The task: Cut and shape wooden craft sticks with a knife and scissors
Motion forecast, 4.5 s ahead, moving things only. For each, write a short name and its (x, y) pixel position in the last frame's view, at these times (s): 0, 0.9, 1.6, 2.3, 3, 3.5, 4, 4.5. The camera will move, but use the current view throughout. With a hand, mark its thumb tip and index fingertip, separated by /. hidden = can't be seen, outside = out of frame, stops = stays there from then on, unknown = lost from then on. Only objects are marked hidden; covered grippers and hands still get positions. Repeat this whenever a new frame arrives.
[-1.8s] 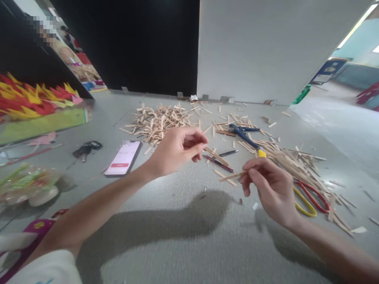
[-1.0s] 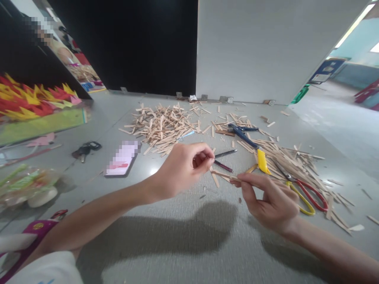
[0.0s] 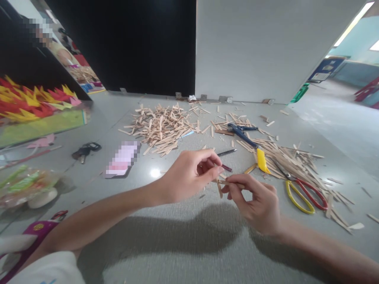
flat notched craft stick: (219, 185) (219, 173) (197, 145) (211, 152) (218, 167) (216, 166) (214, 168) (211, 178)
thin wooden skewer: (224, 181) (224, 174) (203, 144) (205, 140) (211, 151) (210, 149) (215, 151) hidden
flat craft stick with a hole: hidden hidden hidden (214, 128) (213, 136) (222, 138) (211, 146) (205, 160)
left hand: (224, 169)/(222, 171) (227, 177)/(223, 178) (202, 147)/(199, 152) (202, 146)/(204, 156) (213, 156)/(214, 167) (206, 155)/(210, 167) (206, 154)/(220, 158) (213, 164)/(220, 165)
right hand: (230, 183)/(226, 184) (225, 171)/(226, 174) (213, 153)/(213, 156) (226, 128)/(222, 132) (229, 144)/(220, 138) (234, 147)/(222, 145) (231, 155)/(219, 157) (240, 170)/(222, 168)

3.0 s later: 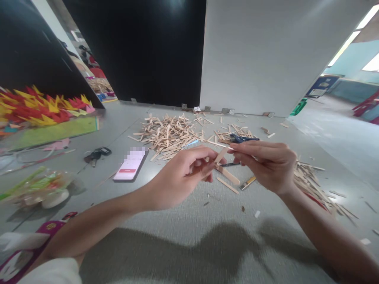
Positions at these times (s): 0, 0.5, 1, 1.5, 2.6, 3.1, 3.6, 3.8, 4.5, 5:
flat notched craft stick: (225, 173) (223, 172) (221, 174) (219, 182) (223, 183) (220, 159) (224, 149) (225, 150) (226, 153) (228, 157)
thin wooden skewer: (219, 158) (218, 157) (222, 158) hidden hidden (231, 155) (220, 154) (220, 153) (226, 157) (228, 147)
flat craft stick with a hole: (220, 145) (228, 147) (219, 154) (215, 166) (215, 169) (222, 150) (228, 156) (230, 158) (223, 157) (238, 143)
left hand: (221, 163)/(221, 173) (214, 161)/(218, 173) (214, 161)/(227, 165) (221, 169)/(227, 170) (224, 174)/(231, 162) (233, 163)/(231, 172) (231, 166)/(225, 178) (231, 167)/(227, 178) (236, 168)/(231, 177) (236, 168)/(231, 179)
right hand: (234, 153)/(228, 147) (239, 156)/(229, 154) (236, 162)/(227, 163) (245, 175)/(231, 172) (227, 174)/(230, 175) (230, 156)/(237, 159) (228, 160)/(235, 160) (232, 162)/(236, 162) (231, 162)/(230, 163) (240, 152)/(247, 155)

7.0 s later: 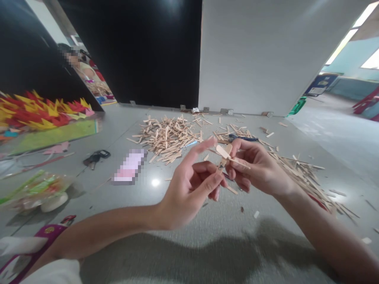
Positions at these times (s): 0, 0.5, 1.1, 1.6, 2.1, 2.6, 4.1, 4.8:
flat notched craft stick: (224, 159) (224, 158) (225, 159) (230, 163) (229, 158) (229, 158) (216, 151) (217, 160)
thin wooden skewer: (231, 159) (227, 170) (226, 175) (233, 176) (233, 170) (232, 172) (223, 160) (238, 134)
flat craft stick with a hole: (224, 153) (217, 164) (215, 168) (224, 173) (224, 169) (222, 171) (220, 157) (248, 136)
left hand: (227, 174)/(220, 145) (226, 170)/(224, 159) (223, 170)/(222, 163) (228, 177)/(232, 163) (229, 176)/(226, 166) (228, 175)/(224, 167) (222, 163)/(215, 146) (219, 167)/(216, 146)
right hand: (230, 160)/(233, 162) (225, 168)/(228, 171) (222, 172)/(224, 178) (232, 172)/(232, 180) (233, 165)/(233, 174) (229, 166)/(229, 175) (221, 159)/(221, 162) (241, 138)/(242, 142)

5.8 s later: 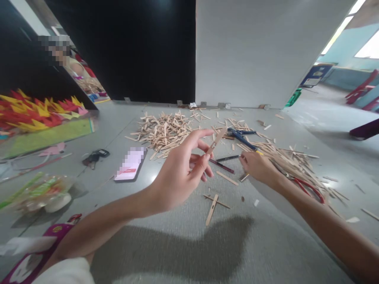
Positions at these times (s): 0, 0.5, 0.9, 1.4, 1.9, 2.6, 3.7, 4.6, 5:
scissors with red and yellow handles: (295, 179) (295, 179) (295, 179) (296, 182) (284, 192) (258, 214) (257, 222) stops
flat notched craft stick: (214, 144) (209, 141) (208, 139) (214, 141) (232, 155) (246, 194) (252, 199) (249, 194) (248, 193)
left hand: (211, 154)/(216, 136) (203, 147)/(209, 131) (204, 149)/(211, 138) (210, 152)/(218, 148) (228, 163)/(228, 167) (241, 194)/(240, 206) (244, 203)/(243, 217) (242, 197)/(232, 215) (244, 197)/(237, 216)
right hand: (243, 157)/(242, 164) (239, 148)/(236, 150) (248, 163)/(242, 164) (290, 183)/(285, 182) unknown

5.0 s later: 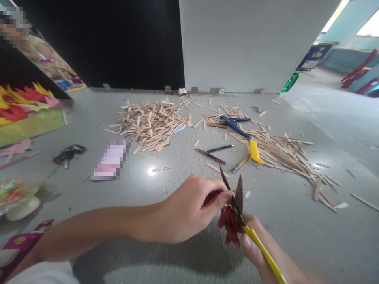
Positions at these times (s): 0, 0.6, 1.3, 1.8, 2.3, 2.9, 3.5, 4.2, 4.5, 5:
scissors with red and yellow handles: (242, 222) (240, 223) (240, 227) (240, 218) (242, 220) (242, 221) (242, 221) (241, 221) (241, 221) (238, 214)
flat notched craft stick: (236, 190) (236, 195) (238, 197) (235, 190) (235, 191) (235, 192) (235, 192) (234, 193) (233, 192) (224, 174)
left hand: (231, 194)/(223, 216) (228, 201)/(221, 221) (228, 203)/(221, 221) (228, 195)/(221, 214) (229, 196)/(223, 214) (229, 198)/(225, 216) (227, 198)/(224, 216) (225, 199)/(221, 215) (224, 198)/(221, 214) (217, 180)/(212, 194)
right hand: (237, 242)/(222, 225) (235, 237)/(226, 239) (235, 231)/(233, 244) (236, 231)/(226, 231) (238, 235)/(222, 228) (237, 234)/(222, 223) (238, 234)/(222, 228) (234, 226)/(228, 239) (234, 223)/(231, 237) (231, 217)/(231, 233)

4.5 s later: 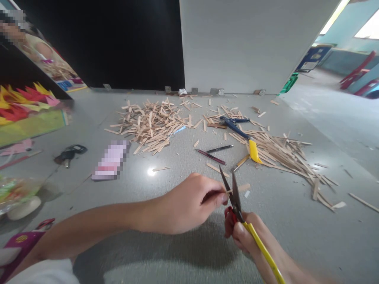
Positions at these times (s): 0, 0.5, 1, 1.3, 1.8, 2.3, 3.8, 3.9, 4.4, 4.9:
scissors with red and yellow handles: (240, 219) (238, 212) (260, 170) (256, 170) (266, 175) stops
flat notched craft stick: (233, 191) (224, 174) (211, 155) (215, 165) (223, 192) (226, 188) (234, 189) (234, 189) (228, 181) (232, 181)
thin wooden skewer: hidden (205, 195) (205, 195) (205, 195) (208, 196) (210, 197) (224, 192) stops
left hand: (224, 197)/(221, 213) (217, 179)/(212, 193) (208, 161)/(206, 171) (209, 170)/(202, 182) (212, 193)/(208, 201) (199, 212)/(199, 198) (215, 200)/(222, 203) (215, 200)/(222, 204) (215, 202)/(221, 203) (217, 201)/(224, 199)
right hand: (234, 221)/(231, 235) (231, 215)/(231, 232) (261, 179)/(266, 185) (249, 177)/(247, 178) (227, 192)/(223, 198) (232, 186)/(232, 198) (245, 197)/(246, 185) (245, 199)/(246, 188) (240, 201)/(240, 192) (245, 205)/(245, 195)

